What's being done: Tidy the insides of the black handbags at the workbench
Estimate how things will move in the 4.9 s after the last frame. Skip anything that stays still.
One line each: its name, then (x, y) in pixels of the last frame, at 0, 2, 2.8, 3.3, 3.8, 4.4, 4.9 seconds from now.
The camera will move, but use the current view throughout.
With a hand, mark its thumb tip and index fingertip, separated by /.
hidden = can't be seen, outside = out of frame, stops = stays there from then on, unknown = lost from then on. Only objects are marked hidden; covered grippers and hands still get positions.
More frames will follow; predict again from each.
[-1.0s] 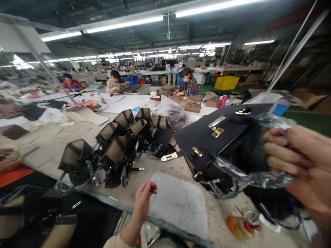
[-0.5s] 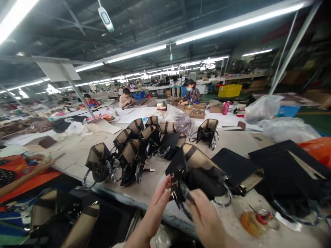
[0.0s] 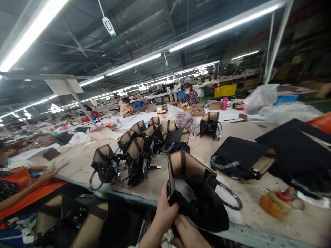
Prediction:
black handbag with plastic-wrapped handles: (195, 191) (193, 192) (187, 190) (186, 192) (189, 198) (185, 199) (186, 201)
left hand: (179, 202)/(169, 180) (142, 164)/(145, 167) (171, 181)/(166, 167) (171, 182)/(170, 173) (170, 188)/(171, 181) stops
right hand: (177, 244)/(167, 219) (308, 203)/(285, 191) unknown

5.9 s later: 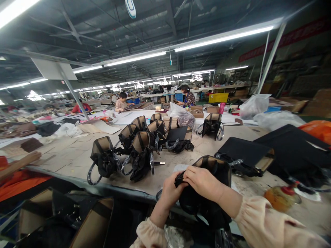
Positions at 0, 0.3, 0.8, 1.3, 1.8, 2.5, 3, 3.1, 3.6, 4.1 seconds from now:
left hand: (187, 183)/(184, 173) (188, 183)/(185, 173) (186, 184)/(184, 174) (186, 182)/(185, 174) (186, 184)/(186, 175) (186, 184)/(185, 174) (183, 181)/(183, 176) (183, 181)/(183, 176) (182, 179)/(182, 176) (181, 178)/(181, 175)
right hand: (185, 178)/(187, 180) (186, 180)/(181, 180) (184, 180)/(184, 182) (185, 183)/(180, 182) (184, 181)/(183, 181) (184, 179)/(185, 180) (184, 176)/(186, 181) (183, 176)/(187, 181) (183, 174)/(190, 181) (192, 175)/(193, 178)

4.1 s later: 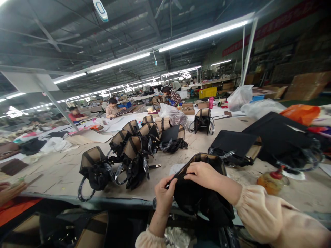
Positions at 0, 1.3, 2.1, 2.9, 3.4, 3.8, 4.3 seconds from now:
black handbag with plastic-wrapped handles: (203, 189) (199, 189) (196, 191) (196, 193) (195, 191) (196, 189) (200, 189)
right hand: (185, 176)/(187, 178) (182, 174)/(189, 179) (175, 177)/(172, 177) (175, 177)/(175, 179) (175, 174)/(177, 180) (176, 174)/(178, 179) (181, 177)/(183, 177)

